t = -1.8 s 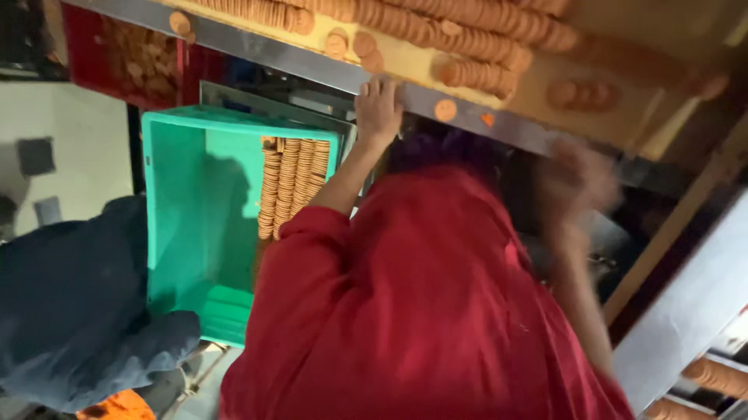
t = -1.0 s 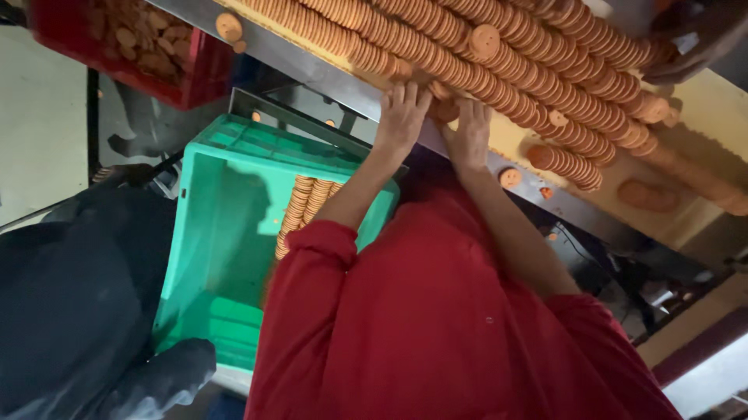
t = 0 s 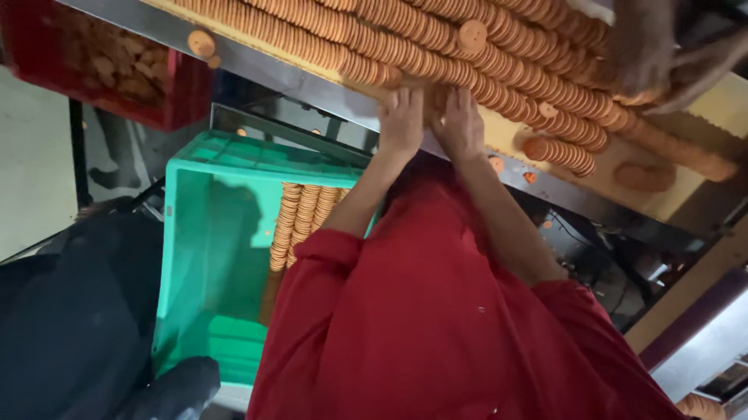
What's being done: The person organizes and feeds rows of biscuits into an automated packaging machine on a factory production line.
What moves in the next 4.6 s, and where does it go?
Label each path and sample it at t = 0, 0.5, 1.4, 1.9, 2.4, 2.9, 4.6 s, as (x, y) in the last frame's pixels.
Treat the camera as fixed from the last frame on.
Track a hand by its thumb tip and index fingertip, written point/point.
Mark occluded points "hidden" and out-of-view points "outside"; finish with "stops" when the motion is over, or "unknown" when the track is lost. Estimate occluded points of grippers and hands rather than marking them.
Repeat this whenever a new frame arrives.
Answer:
short stack of biscuits: (434, 103) (453, 118) outside hidden hidden hidden hidden
stack of biscuits: hidden hidden hidden (485, 83) (453, 74) (463, 104) (446, 81)
left hand: (418, 114)/(416, 87) (436, 122)/(448, 99) (498, 136)/(501, 121) (455, 125)/(457, 111) (405, 57)/(419, 34) (427, 106)/(443, 82) (448, 95)/(458, 67)
right hand: (436, 114)/(450, 88) (445, 134)/(458, 98) outside (734, 326)/outside (494, 119)/(501, 98) (486, 134)/(504, 93) (732, 295)/(744, 294)

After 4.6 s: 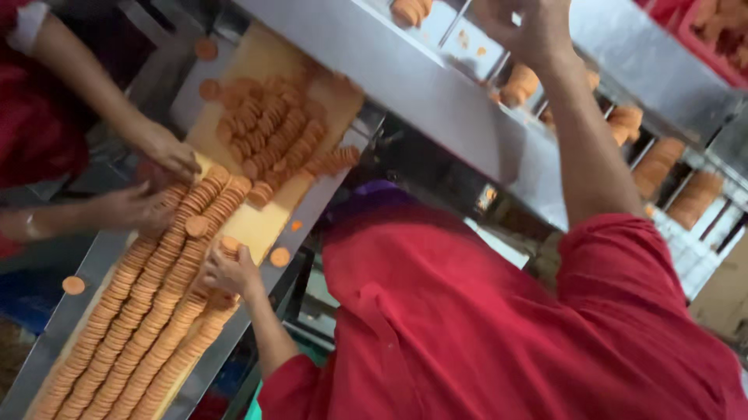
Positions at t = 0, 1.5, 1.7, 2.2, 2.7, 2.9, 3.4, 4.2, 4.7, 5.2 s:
stack of biscuits: (228, 251) (514, 48) (506, 93) hidden hidden hidden hidden hidden hidden hidden
stack of biscuits: hidden hidden hidden (252, 280) (263, 258) (262, 248) (262, 249) (277, 233) (300, 209) (313, 197)
left hand: (242, 246)/(220, 239) (533, 62)/(534, 28) (506, 117)/(491, 83) (309, 245)/(282, 236) (293, 231)/(285, 219) (279, 234)/(269, 220) (291, 232)/(267, 221) (300, 247)/(265, 240) (322, 217)/(287, 201) (320, 206)/(308, 195)
right hand: (472, 31)/(474, 17) (705, 38)/(693, 26) (541, 105)/(525, 70) (313, 223)/(303, 211) (296, 219)/(287, 209) (293, 224)/(276, 212) (292, 222)/(272, 213) (312, 210)/(286, 200) (331, 189)/(307, 180) (327, 193)/(320, 178)

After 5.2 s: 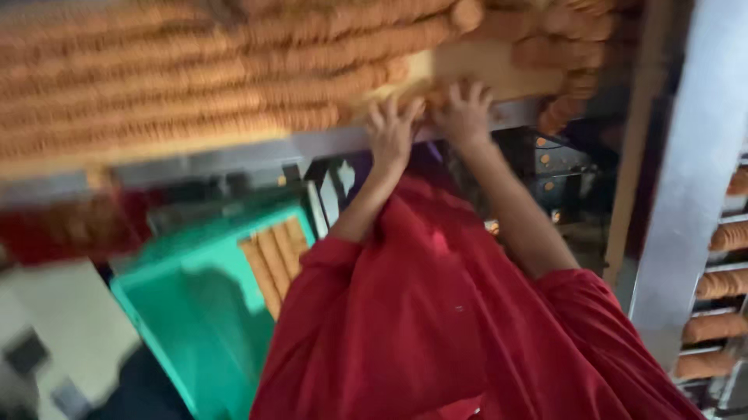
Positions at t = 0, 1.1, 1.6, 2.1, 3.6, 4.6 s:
stack of biscuits: (423, 105) outside outside hidden hidden hidden
stack of biscuits: hidden hidden hidden hidden (389, 118) outside
left hand: (411, 119)/(413, 99) outside outside (593, 137)/(612, 120) (368, 135)/(375, 113) outside
right hand: (427, 113)/(434, 92) outside outside outside (390, 134)/(397, 113) outside

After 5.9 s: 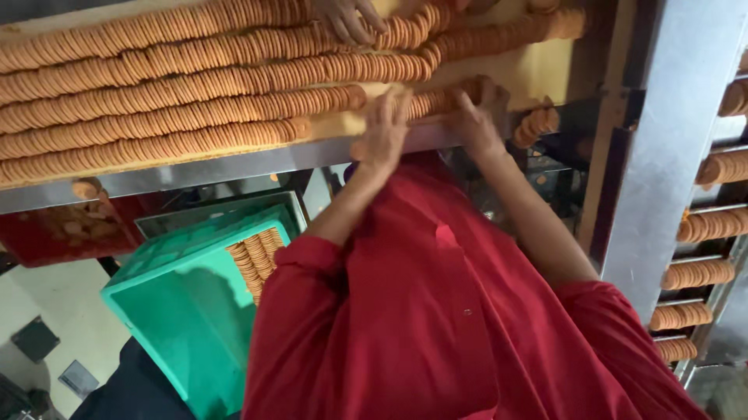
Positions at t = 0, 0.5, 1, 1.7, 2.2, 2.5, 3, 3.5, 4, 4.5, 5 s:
stack of biscuits: (430, 103) (433, 101) (467, 90) outside hidden hidden hidden hidden hidden hidden hidden
stack of biscuits: hidden hidden hidden hidden (322, 133) (331, 130) (351, 132) (358, 127) (673, 60) outside hidden
left hand: (407, 127)/(407, 98) (412, 109)/(424, 89) (482, 106)/(484, 72) outside (367, 171)/(354, 151) (297, 151)/(271, 123) (321, 141)/(321, 120) (337, 135)/(347, 116) (651, 91)/(666, 42) outside (354, 162)/(337, 130)
right hand: (454, 117)/(454, 93) (438, 113)/(448, 90) (693, 119)/(724, 115) outside (429, 158)/(419, 152) (394, 145)/(394, 129) (393, 141)/(393, 113) (368, 136)/(372, 115) outside outside (402, 151)/(400, 128)

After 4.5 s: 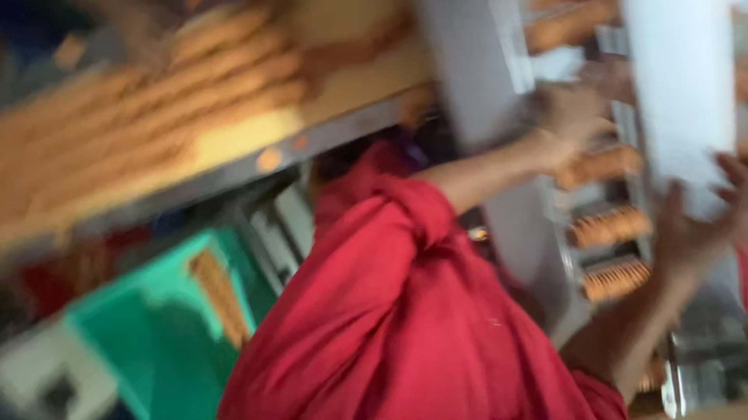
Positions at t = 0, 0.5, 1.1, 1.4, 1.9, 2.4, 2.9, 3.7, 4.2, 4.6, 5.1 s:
stack of biscuits: hidden (258, 93) (265, 88) (278, 105) (291, 112) (343, 9) outside hidden hidden hidden hidden
stack of biscuits: hidden hidden hidden hidden (191, 152) (191, 152) (191, 152) (239, 147) (294, 151) (295, 145) (446, 25)
left hand: (593, 125)/(589, 77) (256, 166)/(234, 138) (253, 123)/(235, 94) (266, 125)/(260, 100) (302, 126)/(295, 105) (366, 32)/outside outside (192, 166)/(160, 141) (264, 165)/(256, 140) (264, 161)/(265, 149) (461, 49)/(449, 3)
right hand: (667, 182)/(698, 170) (284, 149)/(276, 129) (333, 94)/(336, 76) (319, 109)/(309, 83) (309, 123)/(308, 94) (466, 93)/(480, 83) (603, 129)/(643, 95) (246, 157)/(244, 128) (279, 156)/(270, 129) (275, 160)/(274, 143) (583, 121)/(603, 92)

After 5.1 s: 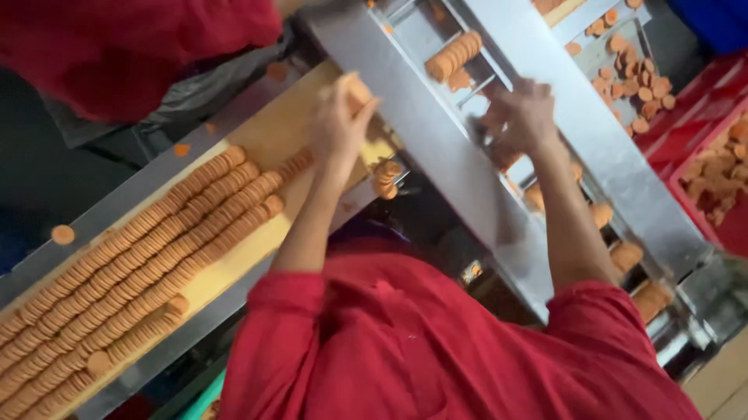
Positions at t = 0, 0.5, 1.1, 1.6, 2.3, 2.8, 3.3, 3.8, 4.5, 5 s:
stack of biscuits: (354, 92) (483, 10) hidden hidden hidden hidden hidden hidden hidden hidden
stack of biscuits: (240, 230) (240, 230) (240, 230) (265, 216) (281, 217) (263, 216) (199, 292) (245, 205) outside hidden
left hand: (375, 103)/(350, 75) (507, 27)/outside (414, 167)/(419, 155) (238, 247)/(213, 232) (259, 231)/(254, 213) (279, 220)/(254, 205) (213, 293)/(174, 285) (257, 198)/(238, 180) outside (386, 191)/(378, 178)
right hand: (489, 117)/(491, 92) (587, 108)/(599, 76) (435, 142)/(440, 135) (296, 209)/(284, 186) (276, 227)/(270, 205) (478, 81)/(480, 56) (369, 210)/(370, 200) (267, 184)/(263, 181) outside (390, 141)/(387, 136)

